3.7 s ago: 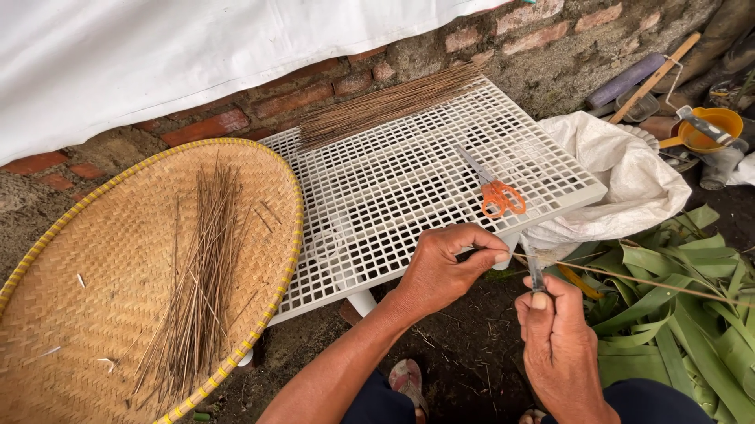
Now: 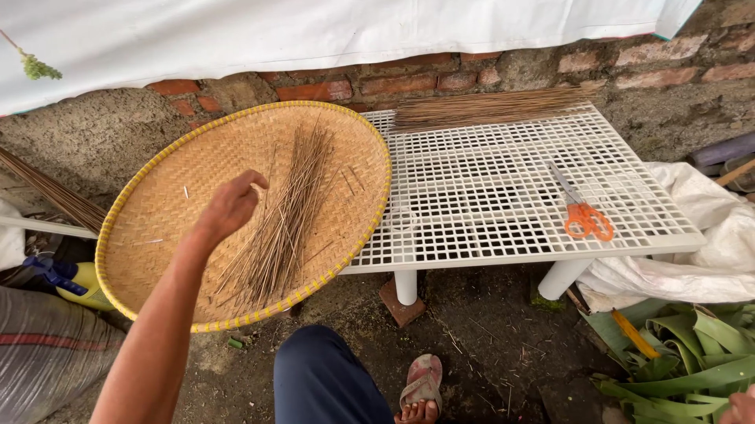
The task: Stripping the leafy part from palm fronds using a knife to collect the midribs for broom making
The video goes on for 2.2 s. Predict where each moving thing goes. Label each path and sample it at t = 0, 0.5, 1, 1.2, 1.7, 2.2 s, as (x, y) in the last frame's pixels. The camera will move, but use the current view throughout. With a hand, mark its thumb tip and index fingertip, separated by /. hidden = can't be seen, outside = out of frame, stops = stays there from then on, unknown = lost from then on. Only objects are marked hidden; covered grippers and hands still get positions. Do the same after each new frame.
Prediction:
small knife: hidden hidden hidden outside (718, 372) hidden
left hand: (250, 194)/(267, 188) (183, 150)/(189, 170) (266, 161)/(300, 148) (271, 169)/(283, 146) (293, 268)/(270, 217) (265, 262)/(211, 265)

